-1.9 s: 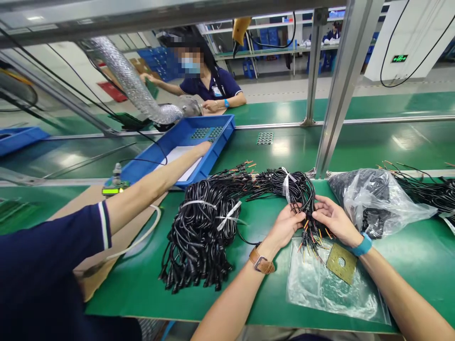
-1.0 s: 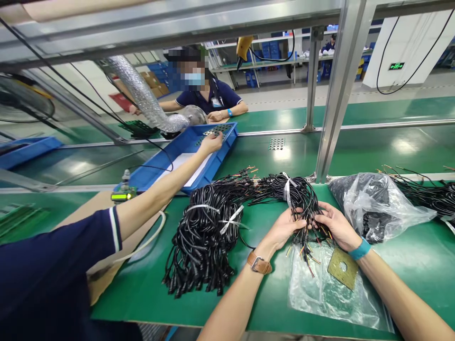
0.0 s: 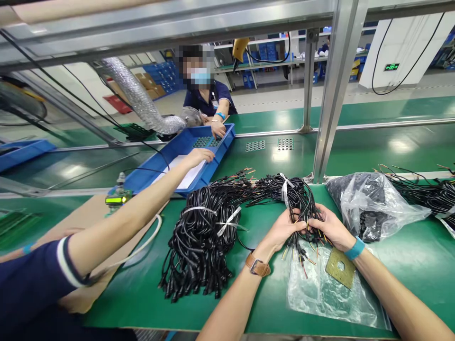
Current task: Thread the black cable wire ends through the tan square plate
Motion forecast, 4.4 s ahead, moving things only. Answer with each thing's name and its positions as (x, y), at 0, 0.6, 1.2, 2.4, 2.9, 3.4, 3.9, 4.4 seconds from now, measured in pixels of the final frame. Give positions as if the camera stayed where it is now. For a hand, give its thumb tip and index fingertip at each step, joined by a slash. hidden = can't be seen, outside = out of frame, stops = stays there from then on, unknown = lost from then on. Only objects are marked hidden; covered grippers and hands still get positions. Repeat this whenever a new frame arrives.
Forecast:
small tied black cable bundle: (296, 197) (296, 197) (296, 196) (293, 197) (294, 196) (295, 196) (292, 196) (304, 208)
left hand: (309, 224)/(301, 214) (307, 224)/(301, 214) (302, 226)/(300, 213) (301, 214)/(301, 213) (302, 218)/(298, 212) (301, 217)/(298, 212) (306, 217)/(306, 214) (318, 235)/(319, 223)
right hand: (307, 220)/(307, 207) (310, 216)/(309, 212) (311, 215)/(309, 211) (326, 206)/(308, 215) (327, 201)/(318, 206) unknown

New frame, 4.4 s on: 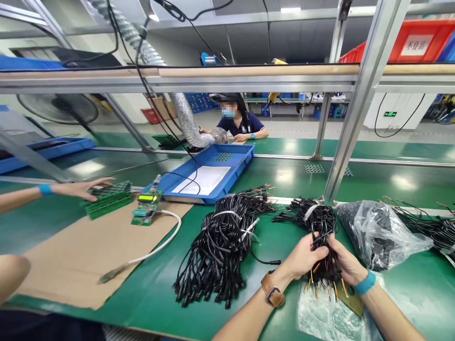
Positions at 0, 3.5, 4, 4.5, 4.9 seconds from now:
small tied black cable bundle: (318, 224) (273, 253) (269, 237) (274, 243) (269, 245)
left hand: (331, 250)/(331, 240) (236, 229)/(224, 213) unknown
right hand: (325, 235)/(314, 243) (265, 262)/(291, 231) (255, 240)/(281, 229) (265, 237)/(286, 227) (267, 257)/(284, 232)

